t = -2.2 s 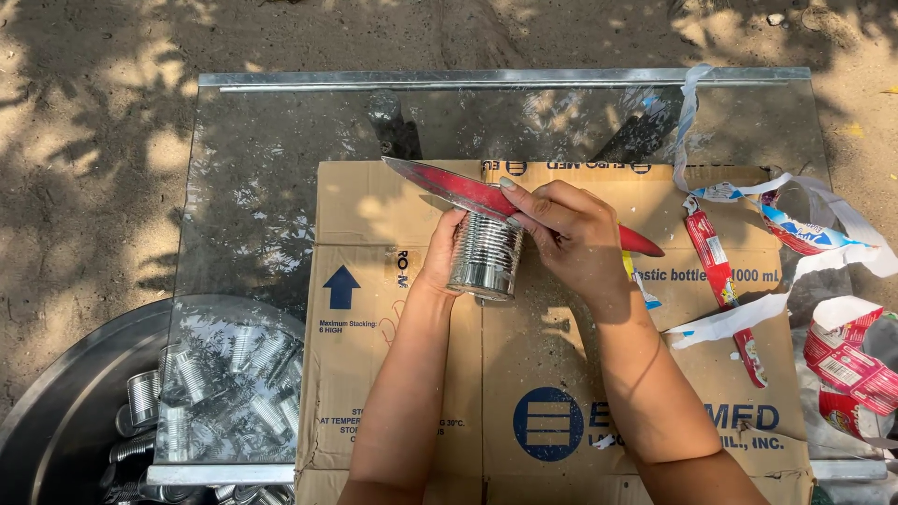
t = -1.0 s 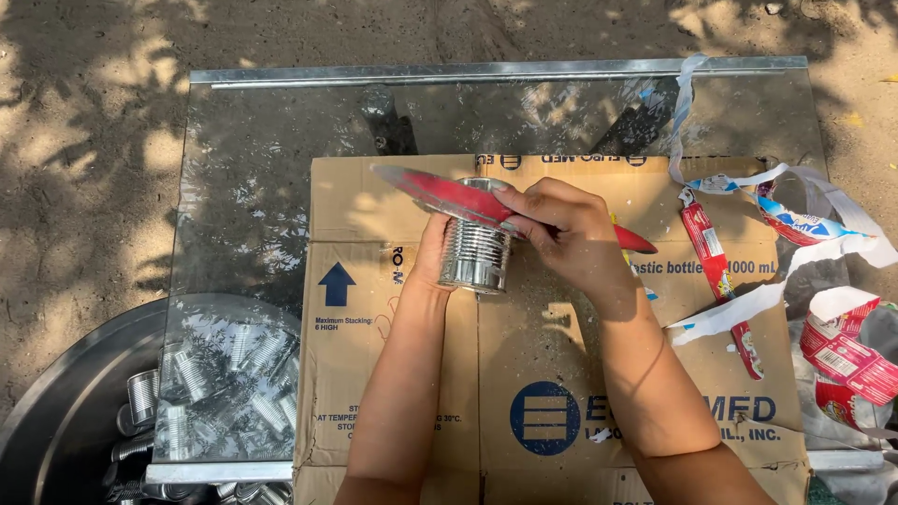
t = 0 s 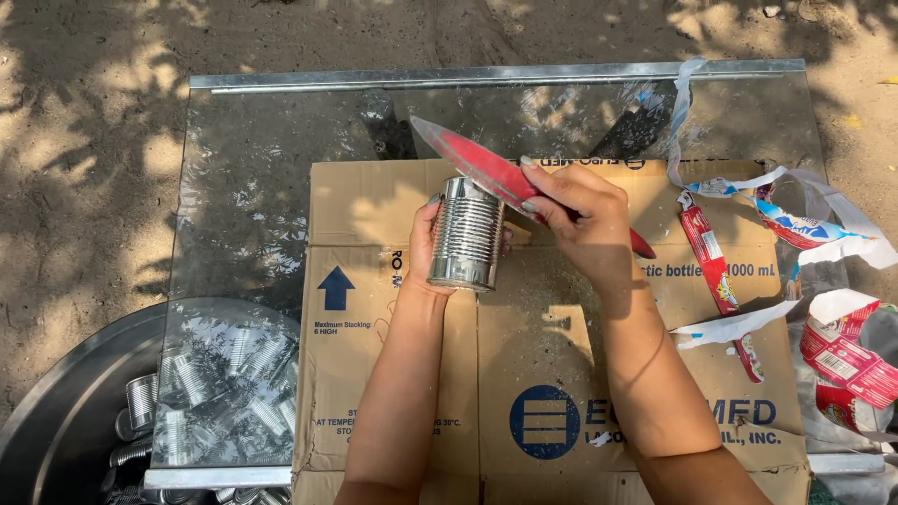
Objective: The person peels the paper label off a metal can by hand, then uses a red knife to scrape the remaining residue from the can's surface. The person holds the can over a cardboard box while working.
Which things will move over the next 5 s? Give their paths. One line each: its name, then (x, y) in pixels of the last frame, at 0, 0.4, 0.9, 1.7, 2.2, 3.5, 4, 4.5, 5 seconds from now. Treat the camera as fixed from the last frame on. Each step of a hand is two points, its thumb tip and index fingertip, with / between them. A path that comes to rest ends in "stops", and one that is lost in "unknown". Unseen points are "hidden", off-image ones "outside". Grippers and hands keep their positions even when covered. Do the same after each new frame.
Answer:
red kitchen knife: (533, 194) (520, 194) (508, 205) (503, 211) (521, 207) (508, 215) (501, 218) (481, 241) (505, 218)
left hand: (437, 197)/(478, 194) (427, 195)/(475, 192) (431, 195)/(471, 197) (431, 201)/(452, 203) (449, 205)/(469, 207) stops
right hand: (524, 200)/(523, 166) (518, 200)/(517, 169) (504, 210)/(497, 185) (492, 212)/(476, 194) (514, 211)/(511, 181) (513, 224)/(492, 210) (506, 227)/(484, 218) (491, 239)/(468, 243) (497, 227)/(483, 196)

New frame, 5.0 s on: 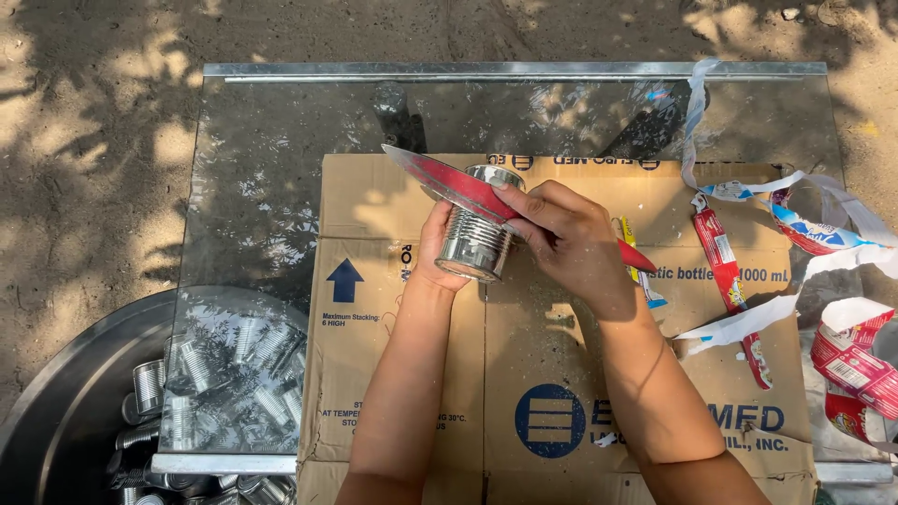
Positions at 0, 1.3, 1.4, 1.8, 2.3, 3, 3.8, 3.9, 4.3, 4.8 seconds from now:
red kitchen knife: (519, 212) (517, 215) (515, 215) (535, 203) (524, 208) (539, 207) (524, 211) (546, 197) (516, 218) (534, 207)
left hand: (452, 191)/(481, 194) (459, 201)/(482, 200) (457, 202)/(480, 201) (462, 196)/(482, 201) (464, 194)/(486, 199) (462, 198)/(482, 201) (461, 202)/(481, 205) (463, 188)/(492, 194) (462, 206)/(479, 203) (468, 207)/(482, 206)
right hand: (510, 220)/(497, 188) (510, 217)/(493, 192) (509, 219)/(490, 195) (531, 210)/(529, 171) (518, 213)/(507, 185) (533, 213)/(529, 175) (518, 218)/(518, 179) (537, 198)/(541, 157) (508, 226)/(497, 197) (523, 215)/(513, 185)

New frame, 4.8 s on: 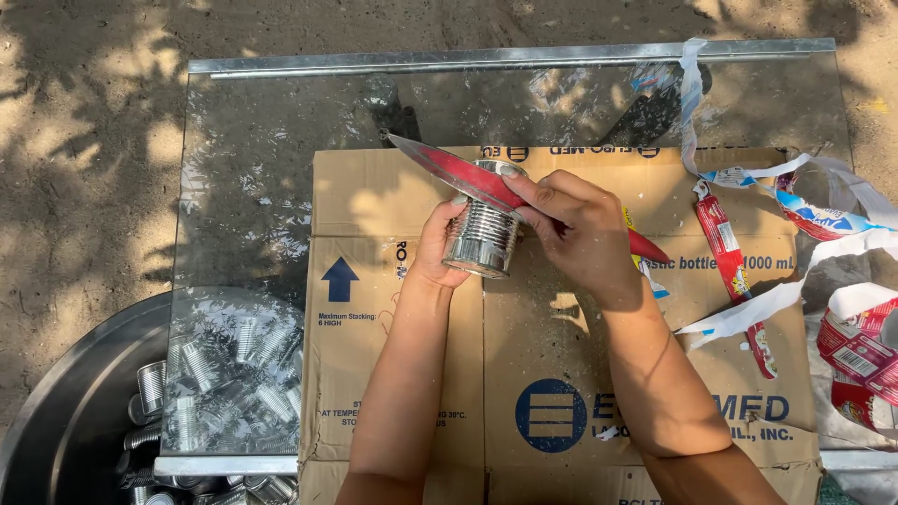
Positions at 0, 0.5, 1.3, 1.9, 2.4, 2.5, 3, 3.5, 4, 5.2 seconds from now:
ribbed silver metal can: (485, 219) (477, 222) (487, 214) (488, 214) (495, 222) (495, 221) (477, 200) (479, 197) (477, 200) (482, 210)
red kitchen knife: (528, 202) (522, 191) (579, 202) (582, 204) (582, 204) (582, 204) (578, 202) (572, 191) (508, 190) (512, 199)
left hand: (463, 202)/(477, 200) (452, 188)/(486, 190) (474, 217)/(460, 151) (472, 219)/(462, 146) (474, 220)/(470, 148) (473, 219)/(471, 147) (444, 185)/(469, 164) (458, 191)/(474, 167) (446, 192)/(467, 181) (457, 186)/(484, 188)
right hand: (517, 211)/(505, 179) (514, 203)/(510, 168) (545, 161)/(547, 135) (484, 214)/(503, 145) (513, 175)/(509, 161) (520, 177)/(502, 169) (539, 178)/(551, 150) (563, 188)/(575, 187) (472, 278)/(479, 180) (474, 255)/(483, 194)

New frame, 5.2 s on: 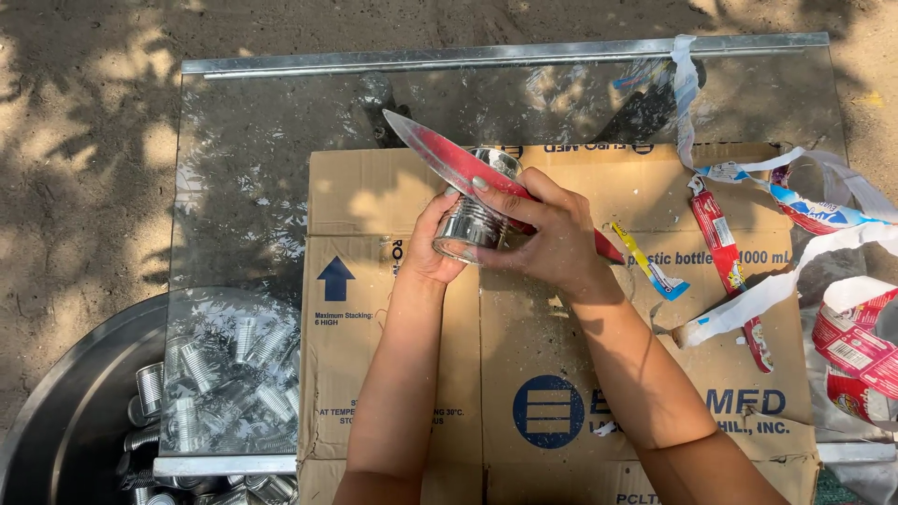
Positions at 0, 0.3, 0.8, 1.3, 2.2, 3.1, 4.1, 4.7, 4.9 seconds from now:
red kitchen knife: (504, 194) (506, 182) (497, 185) (499, 189) (497, 193) (481, 211) (483, 219) (494, 213) (496, 213)
left hand: (450, 182)/(477, 184) (448, 174)/(477, 179) (450, 179)/(475, 187) (450, 184)/(474, 189) (447, 192)/(469, 186) (439, 191)/(460, 183) (439, 191)/(458, 186) (449, 180)/(460, 152) (453, 189)/(452, 148)
right hand: (467, 251)/(475, 189) (463, 256)/(483, 171) (462, 250)/(477, 178) (463, 251)/(478, 180) (466, 250)/(476, 185) (463, 247)/(459, 207) (461, 251)/(455, 217) (464, 255)/(460, 212) (464, 257)/(461, 211)

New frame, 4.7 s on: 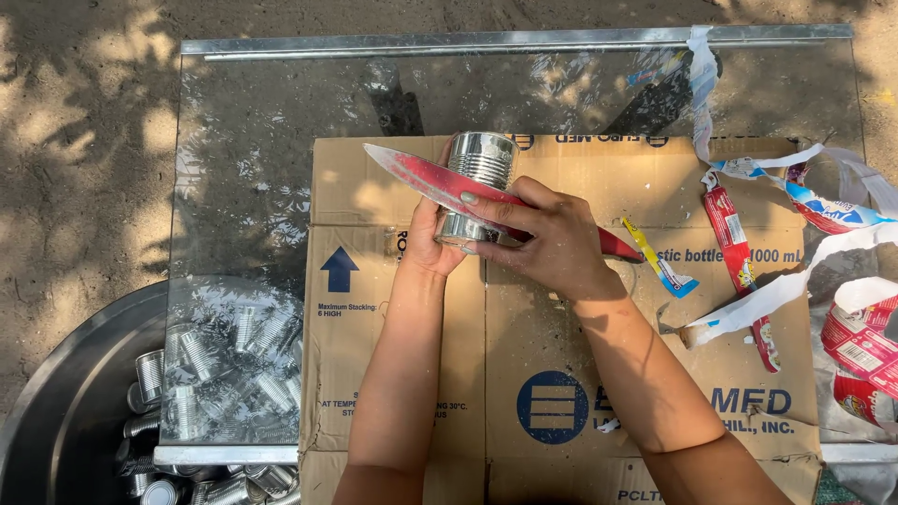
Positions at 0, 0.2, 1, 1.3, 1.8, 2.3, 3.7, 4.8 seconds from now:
red kitchen knife: (502, 208) (504, 207) (506, 220) (506, 220) (507, 200) (505, 212) (506, 194) (579, 199)
left hand: (455, 172)/(467, 144) (459, 182)/(458, 140) (466, 190)/(458, 139) (471, 198)/(457, 137) (452, 181)/(467, 160) (458, 178)/(456, 138) (450, 185)/(467, 172) (450, 193)/(430, 136)
right hand: (469, 249)/(467, 206) (470, 251)/(468, 205) (478, 252)/(468, 221) (478, 251)/(467, 217) (470, 245)/(473, 194) (472, 247)/(468, 209) (469, 247)/(474, 188) (454, 236)/(494, 149)

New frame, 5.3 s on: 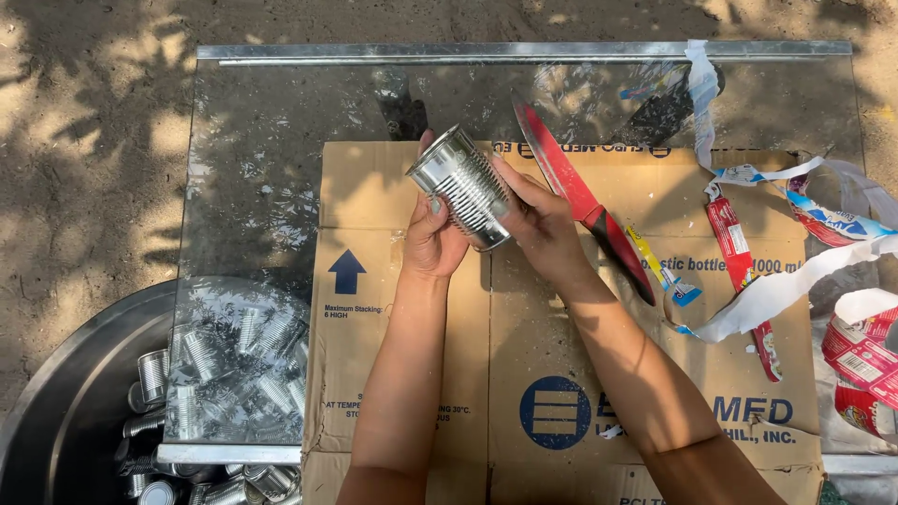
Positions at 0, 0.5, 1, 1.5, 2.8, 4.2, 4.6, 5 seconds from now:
ribbed silver metal can: (463, 188) (498, 214) (498, 231) (491, 235) (491, 236) (499, 238) stops
red kitchen knife: (584, 205) (581, 204) (580, 199) (538, 194) (543, 190) (556, 185) (544, 195) (552, 190)
left hand: (442, 200)/(425, 137) (476, 202)/(470, 142) (480, 205)/(488, 173) (478, 203)/(486, 173) (478, 198)/(486, 177) (482, 199)/(494, 173) (489, 203)/(499, 177) (484, 207)/(492, 181)
right hand: (491, 210)/(496, 159) (553, 169)/(569, 146) (572, 168)/(583, 119) (532, 193)/(510, 179) (536, 194)/(513, 178) (554, 188)/(522, 167) (547, 200)/(510, 183) (555, 196)/(517, 174)

